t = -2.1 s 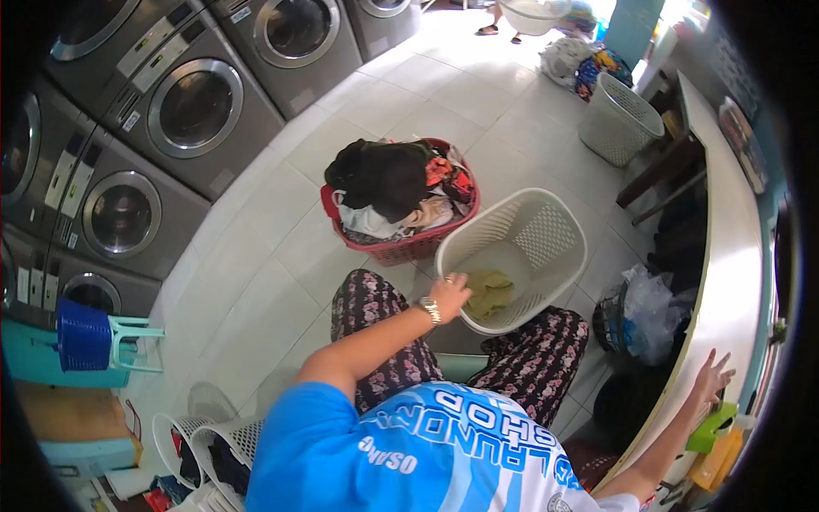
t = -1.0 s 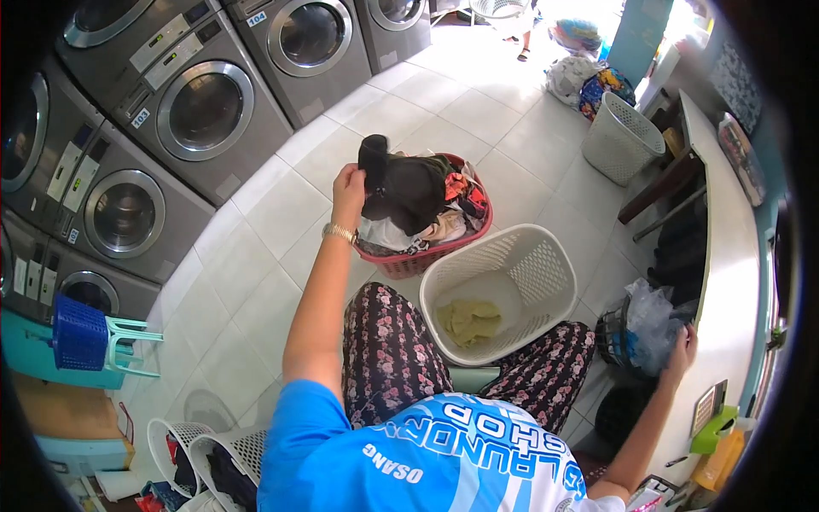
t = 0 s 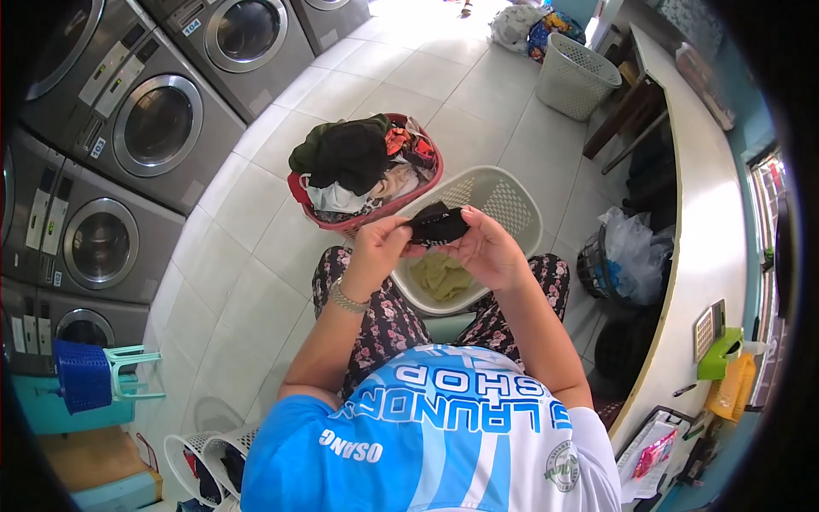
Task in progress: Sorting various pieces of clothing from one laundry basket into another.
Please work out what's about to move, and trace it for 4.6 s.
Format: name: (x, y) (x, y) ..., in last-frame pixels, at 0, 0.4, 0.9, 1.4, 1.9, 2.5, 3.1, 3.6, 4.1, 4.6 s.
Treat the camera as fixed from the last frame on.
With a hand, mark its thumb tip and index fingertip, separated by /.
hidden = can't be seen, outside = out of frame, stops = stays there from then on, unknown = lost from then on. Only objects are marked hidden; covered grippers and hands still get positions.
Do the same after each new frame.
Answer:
black sock: (436, 225) (431, 238) (479, 249) (456, 240) (464, 234) (501, 283) hidden hidden hidden (524, 290)
black garment: (351, 156) (351, 156) (351, 156) (351, 156) (351, 156) (364, 152) (451, 220) (493, 220) (502, 252) (453, 265)
olive green garment: (311, 147) (311, 147) (311, 147) (311, 147) (311, 147) (311, 147) (311, 147) (311, 147) (335, 139) (334, 144)
left hand: (408, 232)/(418, 224) (412, 241)/(419, 226) (460, 272)/(468, 260) (423, 222)/(450, 229) (404, 201)/(409, 207) (385, 174)/(381, 170) (393, 174)/(382, 170) (406, 170)/(402, 168) (382, 162)/(369, 150) (282, 115)/(290, 114)
right hand: (458, 221)/(454, 216) (445, 236)/(454, 228) (485, 243)/(488, 230) (487, 228)/(450, 222) (514, 223)/(509, 233) (505, 255)/(516, 231) (528, 214)/(530, 195) (557, 194)/(559, 184) (514, 231)/(517, 223) (537, 257)/(537, 249)

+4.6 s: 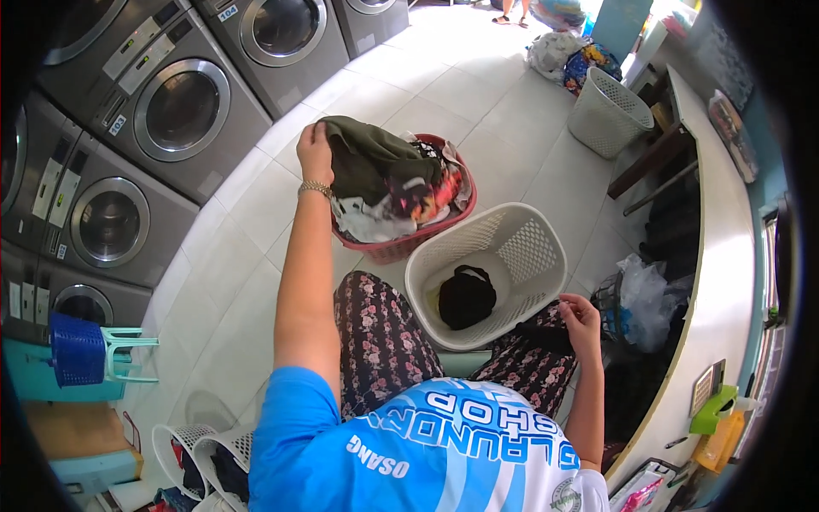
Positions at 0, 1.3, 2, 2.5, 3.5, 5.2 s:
black sock: (544, 337) (524, 364) (504, 348) (724, 296) (527, 305) hidden
olive green garment: (369, 160) (375, 181) (375, 181) (375, 181) (375, 181) (478, 289)
small whitish cloth: (369, 220) (552, 317) (696, 292) (743, 278) (726, 290) (726, 290)
red and black patterned cloth: (426, 197) (464, 240) (562, 310) (748, 252) (736, 264) (736, 264)
left hand: (318, 123)/(326, 123) (449, 235)/(446, 235) (531, 326)/(549, 307) (464, 293)/(472, 251) (438, 218)/(419, 188) (476, 239)/(488, 251)
right hand: (561, 305)/(561, 298) (549, 330)/(542, 322) (517, 314)/(525, 286) (753, 303)/(740, 299) (570, 299)/(575, 280) (537, 273)/(542, 253)

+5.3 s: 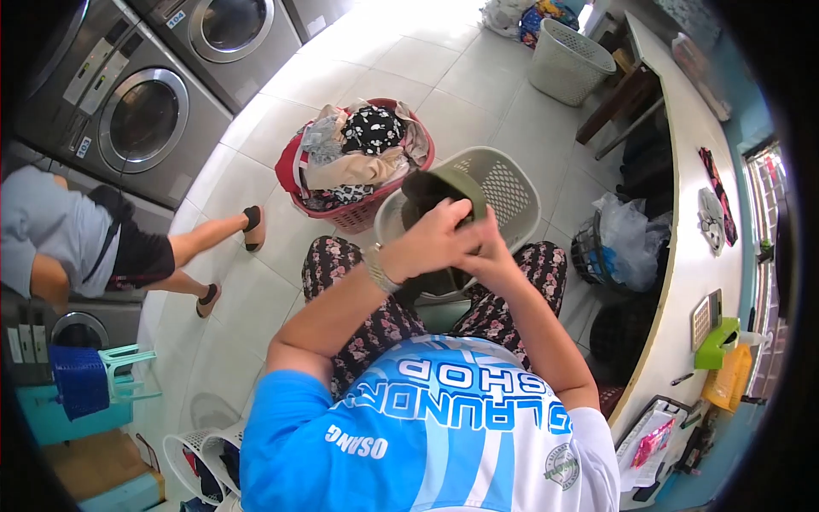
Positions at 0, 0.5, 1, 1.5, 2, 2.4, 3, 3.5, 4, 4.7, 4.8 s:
olive green garment: (442, 211) (472, 231) (455, 218) stops
light gray garment: (325, 133) (325, 133) (322, 133) (445, 222) (436, 199) (451, 210) (492, 254) (428, 221) (452, 219) (441, 211) (448, 227)
beige garment: (356, 169) (333, 170) (354, 143) stops
left hand: (481, 224)/(481, 215) (400, 171)/(396, 163) (353, 148)/(354, 152) (435, 230)/(438, 215) (360, 175)/(374, 177) (330, 167)/(354, 168) (498, 228)/(522, 244) (417, 195)/(440, 198) (340, 179)/(373, 172) (332, 183)/(333, 161) (348, 189)/(358, 169)
right hand: (452, 250)/(470, 198) (486, 241)/(492, 211) (465, 278)/(464, 252) (464, 204)/(446, 210) (528, 202)/(519, 205) (560, 196)/(540, 197) (503, 211)/(488, 219) (489, 211)/(460, 218) (568, 207)/(537, 206) (505, 244)/(510, 227) (526, 258)/(522, 252)

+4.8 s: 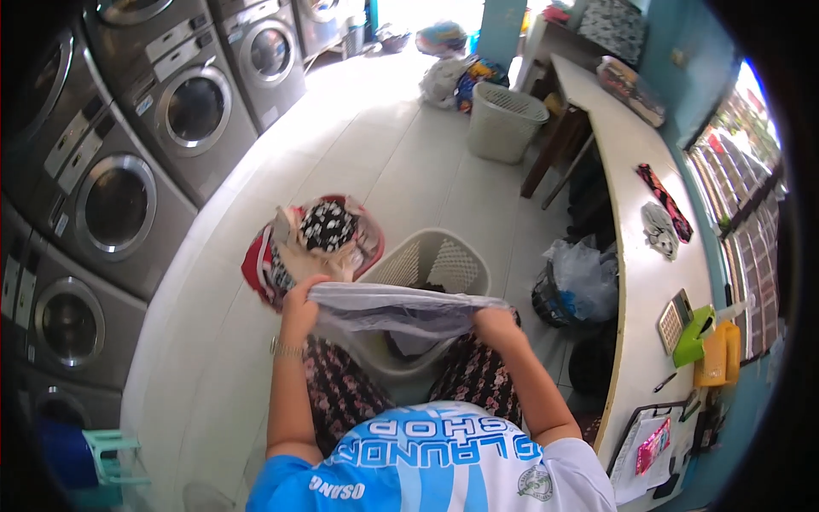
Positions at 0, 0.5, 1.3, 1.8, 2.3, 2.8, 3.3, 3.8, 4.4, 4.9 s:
light gray garment: (403, 311) (393, 293) (445, 320) stops
black paw-print garment: (328, 225) (328, 225) (427, 303) (401, 321) (422, 343) (413, 346) (399, 334) (408, 315) (398, 321) (429, 344)
left hand: (309, 289)/(316, 269) (365, 308)/(372, 293) (439, 358)/(440, 353) (359, 300)/(369, 302) (407, 338)/(411, 343) (391, 387)/(389, 329) (364, 352)/(383, 315) (356, 294)/(369, 283) (307, 300)/(301, 301) (373, 306)/(388, 312)
right hand: (482, 324)/(478, 319) (475, 292)/(471, 277) (445, 289)/(423, 295) (437, 313)/(427, 308) (451, 325)/(436, 330) (439, 353)/(446, 344) (438, 335)/(437, 330) (477, 311)/(477, 300) (477, 322)/(472, 313) (493, 315)/(485, 321)

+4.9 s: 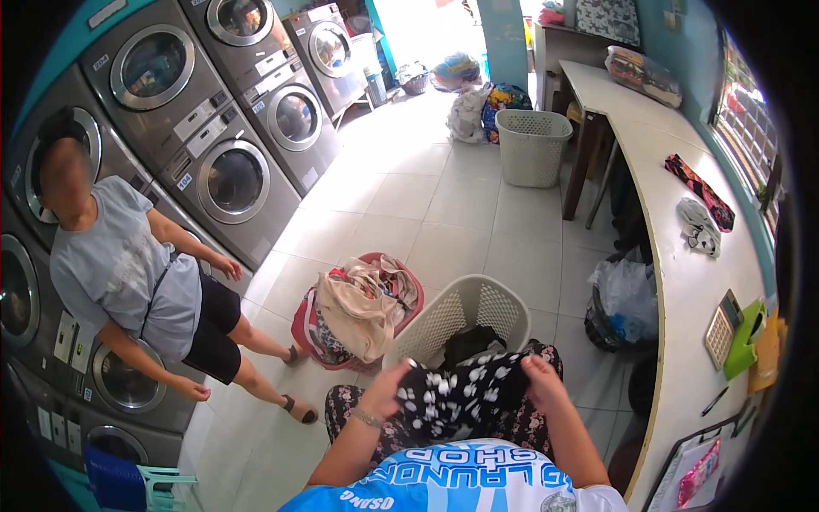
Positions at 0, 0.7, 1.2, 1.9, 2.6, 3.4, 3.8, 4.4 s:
black paw-print garment: (461, 393) (455, 382) (459, 377) (486, 342) (477, 345) (459, 361) stops
left hand: (405, 362)/(420, 366) (415, 392)/(423, 369) (414, 410)/(418, 378) (405, 378)/(399, 356) (403, 386)/(395, 371) (406, 386)/(399, 374) (407, 387)/(399, 374) (397, 368)/(389, 363)
right hand: (526, 359)/(519, 365) (514, 348)/(466, 368) (490, 373)/(483, 359) (512, 336)/(495, 325) (479, 318)/(472, 327) (454, 346)/(442, 356) (510, 324)/(514, 323) (537, 352)/(553, 341)

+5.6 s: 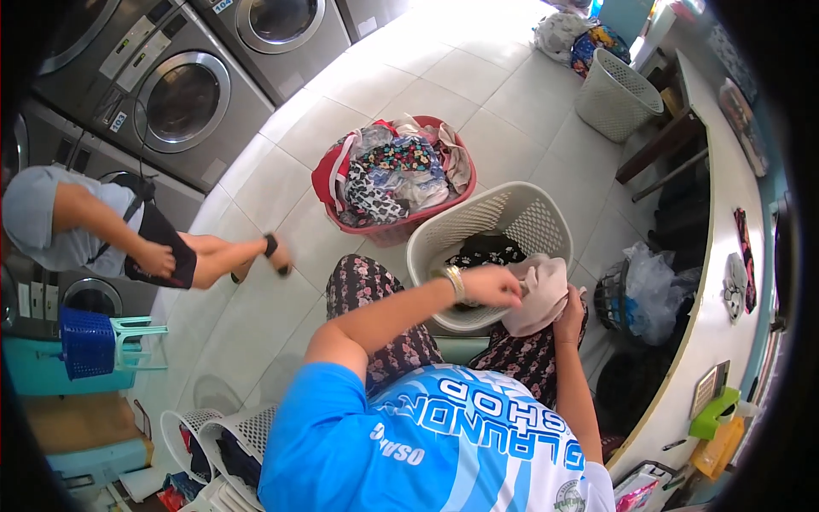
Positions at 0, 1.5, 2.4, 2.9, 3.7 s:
beige garment: (536, 292) (531, 291) (532, 292) (543, 290) (522, 334)
red garment with white trim: (330, 173) (335, 170) (397, 183) (451, 237) hidden
left hand: (513, 306)/(511, 301) (344, 187)/(343, 190) (397, 164)/(390, 141) (443, 204)/(448, 202) (486, 313)/(494, 294)
right hand: (558, 297)/(563, 285) (559, 295)/(561, 287) (558, 296)/(560, 287) (558, 296)/(563, 284) (501, 326)/(499, 311)

